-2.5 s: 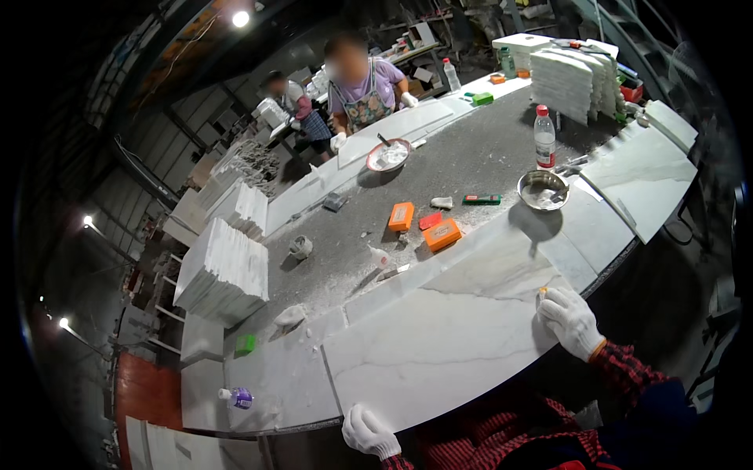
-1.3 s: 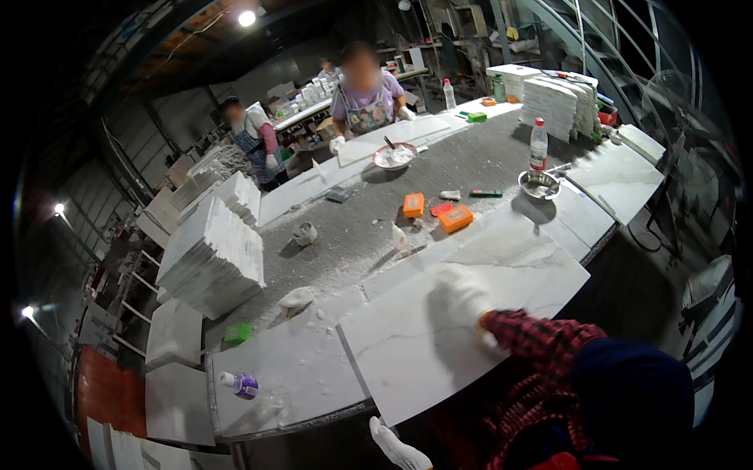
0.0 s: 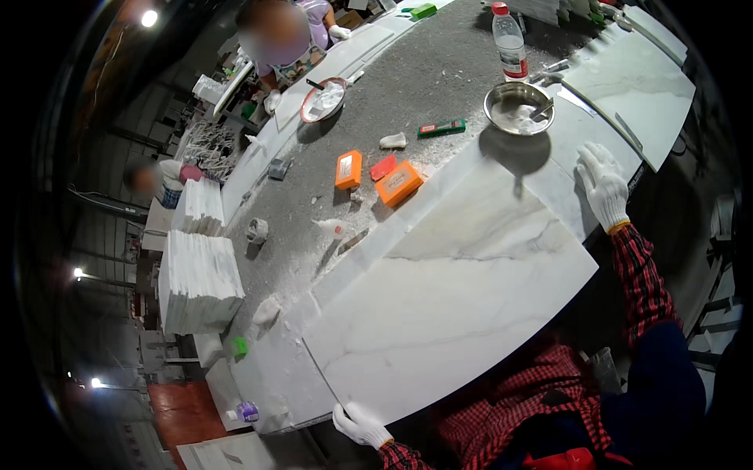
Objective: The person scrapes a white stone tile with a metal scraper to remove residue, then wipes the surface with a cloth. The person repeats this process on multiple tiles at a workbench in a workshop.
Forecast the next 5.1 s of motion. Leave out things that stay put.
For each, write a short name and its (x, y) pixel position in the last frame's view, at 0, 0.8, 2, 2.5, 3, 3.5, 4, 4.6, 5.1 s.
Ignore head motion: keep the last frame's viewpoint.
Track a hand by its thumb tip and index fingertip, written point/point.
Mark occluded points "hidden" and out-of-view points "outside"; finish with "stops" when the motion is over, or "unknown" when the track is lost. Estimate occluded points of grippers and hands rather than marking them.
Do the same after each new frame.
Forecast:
white veined marble tile: (447, 294) (453, 298) (450, 294) (454, 302) (439, 317) (428, 327) (431, 324) (432, 335) (442, 322)
white wiping cloth: (582, 174) (585, 150) hidden (587, 160) stops
metal scraper blade: (541, 110) (541, 110) hidden hidden hidden (593, 190) (581, 183) (594, 205) (599, 205)
left hand: (347, 407)/(339, 407) (347, 411)/(340, 411) (339, 411)/(334, 408) (339, 409)/(333, 404) (346, 412)/(336, 408) (414, 401)/(424, 394) (438, 376)/(450, 362) (450, 392)/(462, 384) (460, 382)/(471, 377)
right hand: (584, 167)/(584, 150) (591, 169)/(588, 141) (520, 139)/(519, 118) (604, 191)/(591, 177) (611, 205)/(600, 192) (609, 207)/(600, 192) (598, 212)/(596, 191) (605, 234)/(606, 217) (605, 233)/(608, 216)

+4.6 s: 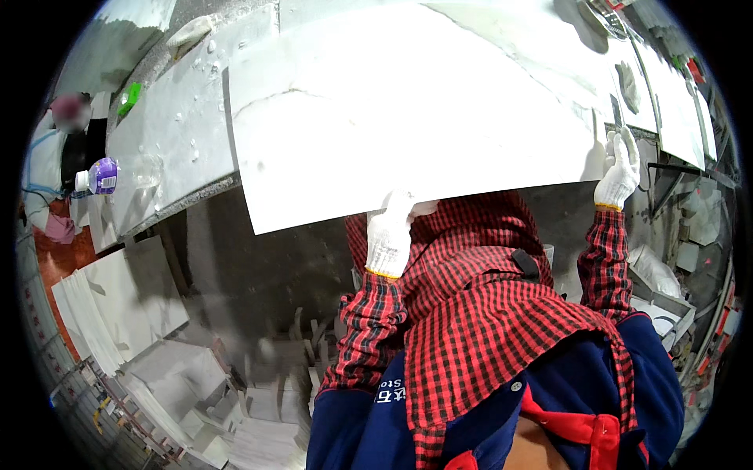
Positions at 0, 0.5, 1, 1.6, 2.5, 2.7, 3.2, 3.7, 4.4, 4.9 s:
white veined marble tile: (412, 106) (413, 108) (437, 103) (448, 96) (455, 83) (456, 85) (454, 86) (451, 86) (419, 103) (421, 102)
metal scraper blade: (616, 114) (617, 119) (609, 123) (604, 121) (609, 112) (610, 112) (611, 110) (614, 108) (617, 25) (599, 22)
left hand: (406, 190)/(416, 190) (407, 191)/(417, 193) (386, 190)/(398, 185) (362, 185)/(383, 185) (366, 186)/(375, 173) (364, 187)/(365, 173) (221, 217)/(232, 207) (223, 183)/(239, 191) (229, 186)/(245, 194) (230, 188)/(248, 195)
right hand: (619, 138)/(623, 130) (616, 138)/(622, 132) (608, 140)/(613, 134) (604, 138)/(605, 130) (597, 137)/(606, 130) (596, 137)/(605, 130) (598, 140)/(608, 132) (598, 134)/(608, 128) (623, 41)/(618, 31) (604, 31)/(596, 26)

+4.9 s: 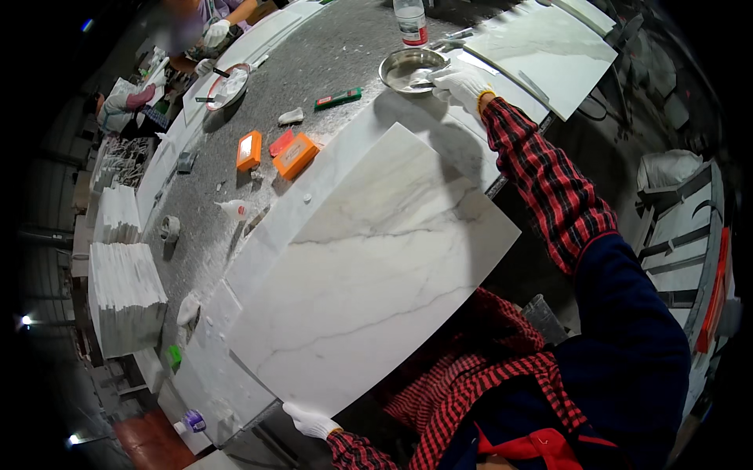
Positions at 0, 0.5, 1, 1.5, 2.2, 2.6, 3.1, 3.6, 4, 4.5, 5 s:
white veined marble tile: (371, 270) (367, 289) (351, 296) (341, 298) (354, 300) (352, 300) (355, 294) stops
metal scraper blade: (424, 85) (420, 95) (343, 286) (318, 356) (373, 296) (380, 299) (380, 307) (358, 354) (363, 338) (366, 333) (345, 357)
left hand: (283, 404)/(298, 399) (281, 398)/(299, 396) (292, 395)/(305, 386) (316, 416)/(327, 400) (312, 408)/(322, 396) (297, 396)/(307, 388) (294, 386)/(311, 381) (295, 384)/(312, 378) (297, 382)/(316, 376) stops
right hand: (435, 86)/(429, 85) (441, 94)/(433, 88) (358, 284)/(353, 273) (326, 352)/(325, 343) (387, 296)/(386, 283) (395, 299)/(393, 286) (394, 306)/(391, 295) (371, 349)/(370, 341) (378, 334)/(373, 324) (377, 329)/(377, 317) (360, 354)/(351, 346)

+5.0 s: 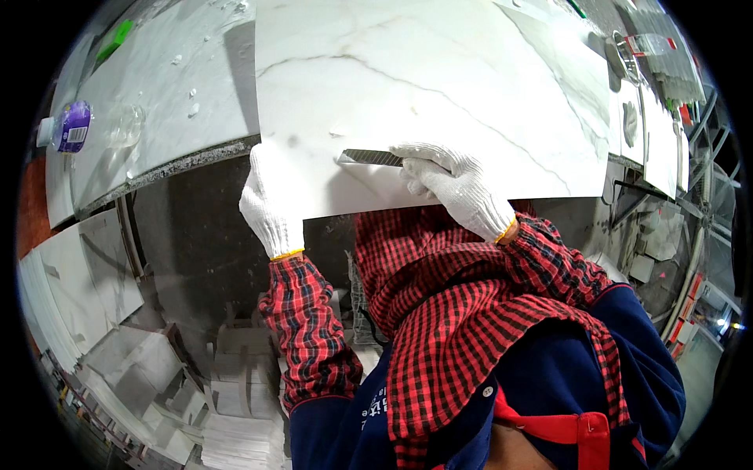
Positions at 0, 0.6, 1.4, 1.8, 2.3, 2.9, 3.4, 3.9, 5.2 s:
white veined marble tile: (429, 100) (432, 102) (432, 108) (431, 102) (429, 100) (429, 101) (431, 96) (419, 96) (404, 119)
metal scraper blade: (373, 157) (400, 140) (431, 138) (390, 138) (363, 138) (373, 164) (362, 160) (427, 150) (555, 74)
left hand: (254, 147)/(276, 156) (254, 151)/(275, 161) (250, 150)/(273, 159) (251, 145)/(272, 156) (248, 150)/(269, 161) (248, 148)/(269, 161) (244, 147)/(266, 161) (231, 152)/(253, 164) outside
right hand: (406, 167)/(392, 149) (442, 148)/(426, 136) (459, 163)/(454, 139) (427, 164)/(416, 137) (403, 155)/(379, 140) (416, 178)/(410, 175) (411, 172)/(389, 162) (477, 173)/(449, 147) (564, 99)/(562, 89)

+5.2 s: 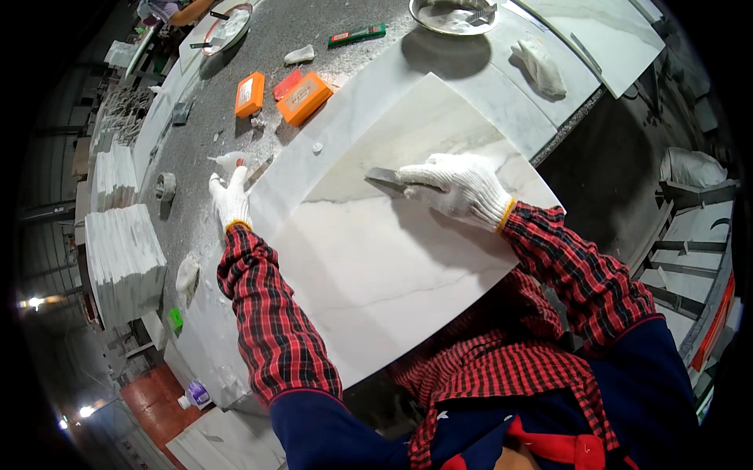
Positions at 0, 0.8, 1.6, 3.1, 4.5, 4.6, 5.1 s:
metal scraper blade: (387, 179) (381, 176) (391, 159) (390, 158) (389, 158) stops
small white glue bottle with nozzle: (233, 162) (280, 388) (318, 388) (330, 397) (332, 397) (332, 398) (294, 401)
left hand: (237, 167)/(219, 173) (291, 382)/(285, 375) (322, 382)/(323, 376) (330, 391)/(335, 386) (329, 390)/(339, 386) (329, 392)/(338, 387) (291, 397)/(292, 384)
right hand: (415, 190)/(407, 178) (411, 183)/(404, 164) (423, 169)/(417, 147) (422, 167)/(415, 146) (421, 167)/(415, 146) (418, 168)/(412, 147) (418, 173)/(412, 155)

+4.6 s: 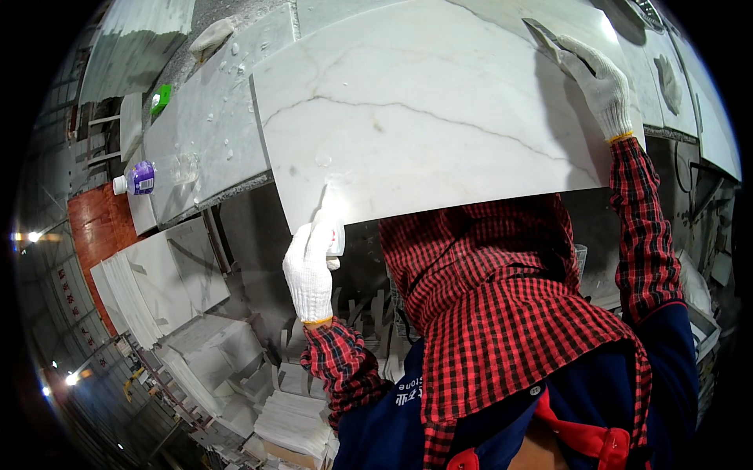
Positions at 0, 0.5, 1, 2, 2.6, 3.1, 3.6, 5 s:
white veined marble tile: (433, 108) (433, 108) (433, 108) (433, 108) (448, 100) (470, 97) (473, 101) (449, 91)
metal scraper blade: (540, 32) (542, 34) (541, 38) (536, 31) (559, 26) (647, 13) (647, 14) (361, 141)
small white glue bottle with nozzle: (329, 228) (279, 202) outside outside stops
left hand: (318, 225)/(329, 227) (267, 207)/(274, 193) outside (246, 204)/(233, 197) (282, 187)/(272, 179) (278, 196)/(273, 190) (280, 199)/(275, 190) (292, 181)/(281, 173)
right hand: (567, 56)/(566, 42) (566, 58)/(565, 45) (563, 65)/(564, 50) (560, 52)/(558, 38) (588, 48)/(578, 35) (658, 31)/(650, 22) (658, 35)/(649, 30) (394, 142)/(379, 128)

